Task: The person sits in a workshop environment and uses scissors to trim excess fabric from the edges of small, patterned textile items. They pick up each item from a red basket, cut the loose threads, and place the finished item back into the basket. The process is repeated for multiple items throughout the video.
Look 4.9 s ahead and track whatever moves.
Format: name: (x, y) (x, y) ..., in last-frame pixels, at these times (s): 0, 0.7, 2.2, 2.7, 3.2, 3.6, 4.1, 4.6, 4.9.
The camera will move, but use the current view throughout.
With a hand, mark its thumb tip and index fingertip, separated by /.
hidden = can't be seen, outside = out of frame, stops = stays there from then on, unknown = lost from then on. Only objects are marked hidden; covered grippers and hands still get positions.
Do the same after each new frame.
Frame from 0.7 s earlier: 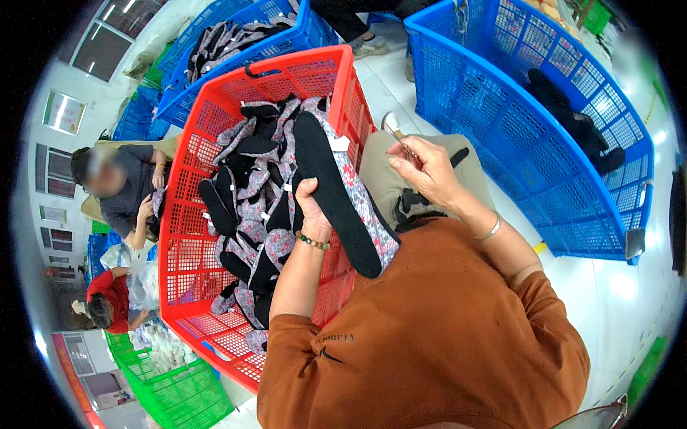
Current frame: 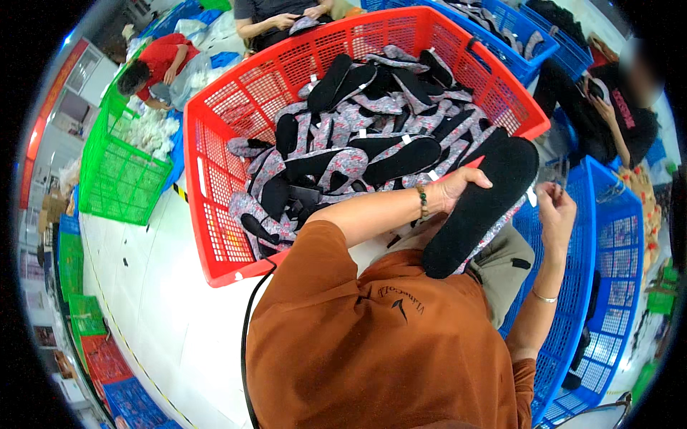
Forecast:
floral slipper with black sole: (483, 207) (483, 207) (478, 207) (482, 198) (472, 190) (499, 185) (517, 240) hidden hidden
small metal thread scissors: (556, 190) (552, 179) (534, 198) (550, 205) (508, 243) (506, 238) (519, 261) (530, 281) (524, 275)
left hand: (489, 184)/(508, 186) (491, 187)/(511, 182) (471, 186)/(500, 186) (487, 166)/(504, 175) (473, 145)/(486, 152) (494, 169)/(500, 172) (520, 257)/(523, 255) outside (395, 115)/(393, 119)
right hand: (541, 190)/(540, 192) (540, 188)/(540, 193) (529, 205)/(535, 207) (545, 213)/(538, 213) (492, 250)/(505, 229) (491, 239)/(515, 223) (509, 281)/(527, 276) (520, 280)/(520, 278) (516, 275)/(511, 274)

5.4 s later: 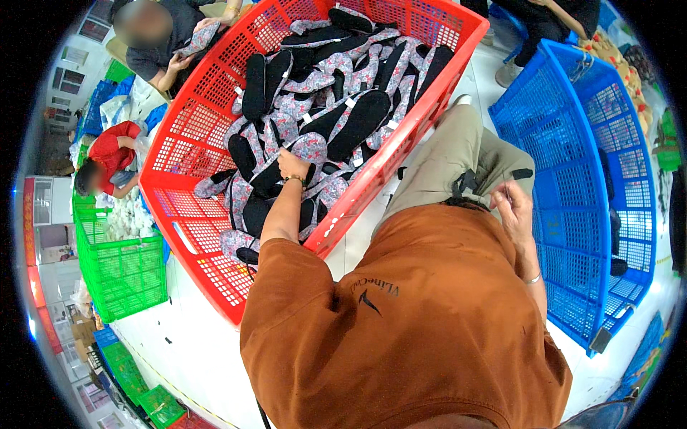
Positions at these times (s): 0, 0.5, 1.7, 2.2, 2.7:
small metal thread scissors: (507, 193) hidden (504, 167) (506, 188) (537, 196)
floral slipper with black sole: (304, 153) (315, 144) (489, 201) (493, 226) (489, 198)
left hand: (305, 160)/(283, 149) (308, 151)/(303, 143) (466, 212)/(478, 195) (482, 236)/(485, 221) (479, 210)/(493, 195)
right hand: (496, 193)/(497, 196) (494, 192)/(497, 195) (489, 183)/(485, 182) (496, 205)/(493, 198) (529, 205)/(525, 196)

